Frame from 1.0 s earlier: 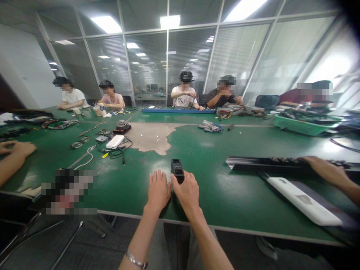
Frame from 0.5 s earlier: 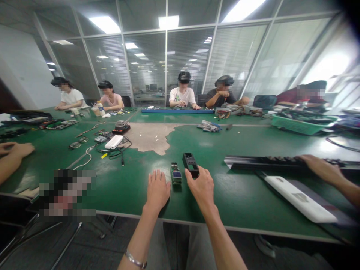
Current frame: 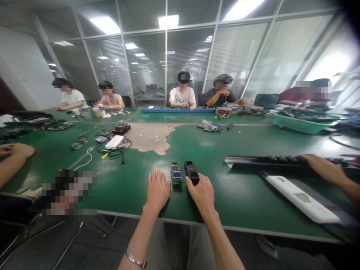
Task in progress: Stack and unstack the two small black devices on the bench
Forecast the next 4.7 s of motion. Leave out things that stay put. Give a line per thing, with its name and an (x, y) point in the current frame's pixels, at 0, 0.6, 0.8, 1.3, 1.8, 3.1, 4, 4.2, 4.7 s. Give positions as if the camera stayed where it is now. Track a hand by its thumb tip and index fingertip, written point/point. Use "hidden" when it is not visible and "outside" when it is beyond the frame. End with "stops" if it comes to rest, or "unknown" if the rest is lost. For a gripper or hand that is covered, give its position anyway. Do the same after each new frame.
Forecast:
black plastic device casing: (191, 173) (191, 173) (191, 173) (191, 172) (181, 166) (176, 173) stops
right hand: (189, 178)/(195, 176) (202, 178)/(199, 176) (199, 178)/(199, 176) (188, 177)/(197, 172) (180, 169)/(186, 166) (172, 178)/(181, 174) (170, 178)/(181, 173) (169, 178)/(181, 173) (172, 177)/(178, 176)

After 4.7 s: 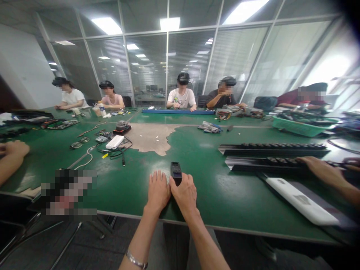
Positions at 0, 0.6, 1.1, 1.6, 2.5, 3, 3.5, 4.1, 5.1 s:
black plastic device casing: (176, 173) (190, 165) (195, 173) (194, 174) (194, 174) (194, 174) (194, 172) (178, 168) (177, 174)
right hand: (173, 177)/(179, 176) (188, 170)/(194, 168) (192, 178)/(199, 176) (191, 180)/(199, 177) (201, 177)/(202, 177) (190, 178)/(201, 176) (192, 175)/(198, 176) (175, 171)/(182, 173) (173, 181)/(182, 179)

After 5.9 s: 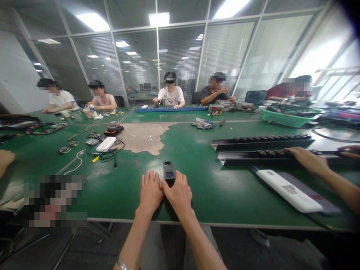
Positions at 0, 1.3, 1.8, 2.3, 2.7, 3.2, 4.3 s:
black plastic device casing: (169, 173) (168, 169) (186, 164) (187, 171) stops
right hand: (165, 179)/(176, 172) (164, 173)/(171, 173) (183, 167)/(190, 165) (185, 176)/(192, 173) (184, 177)/(192, 175) (183, 178)/(196, 172) (184, 178)/(191, 175)

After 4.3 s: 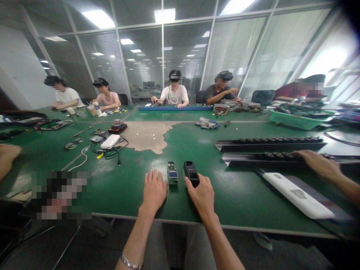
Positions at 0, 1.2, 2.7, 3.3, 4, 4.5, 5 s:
black plastic device casing: (191, 173) (170, 171) (171, 173) (171, 173) (170, 173) (171, 173) (171, 170)
left hand: (166, 181)/(162, 172) (161, 179)/(160, 171) (158, 179)/(156, 171) (158, 179)/(156, 172) (162, 181)/(154, 173) stops
right hand: (188, 178)/(195, 175) (168, 176)/(174, 174) (168, 178)/(176, 174) (168, 177)/(174, 176) (165, 179)/(177, 173) (165, 179)/(176, 174) (168, 173)/(174, 172)

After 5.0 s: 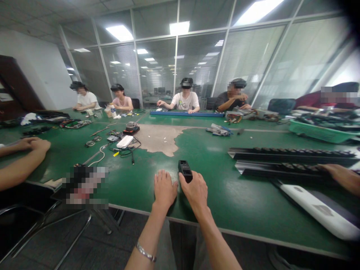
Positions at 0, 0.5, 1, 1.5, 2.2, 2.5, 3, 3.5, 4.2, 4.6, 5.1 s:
black plastic device casing: (185, 171) (205, 173) (204, 178) (205, 178) (202, 176) (202, 177) (201, 170) (186, 169) (185, 174) stops
right hand: (183, 173)/(188, 174) (203, 179)/(209, 177) (200, 181)/(210, 178) (208, 181)/(217, 177) (199, 182)/(208, 178) (199, 182)/(207, 179) (200, 175)/(206, 173) (184, 173)/(191, 170) (183, 179)/(195, 170) (183, 180)/(192, 173) (179, 178)/(194, 168)

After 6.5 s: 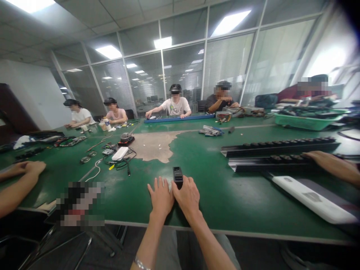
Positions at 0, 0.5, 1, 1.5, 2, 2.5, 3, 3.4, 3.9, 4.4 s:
black plastic device casing: (178, 177) (197, 172) (201, 180) (201, 180) (202, 181) (197, 180) (177, 175) (176, 178) stops
right hand: (176, 181)/(181, 182) (195, 178)/(202, 173) (199, 184)/(206, 181) (204, 183)/(212, 179) (196, 186)/(210, 179) (195, 185)/(201, 182) (174, 179)/(180, 177) (172, 182)/(179, 180) (170, 184)/(184, 174) (173, 186)/(184, 181)

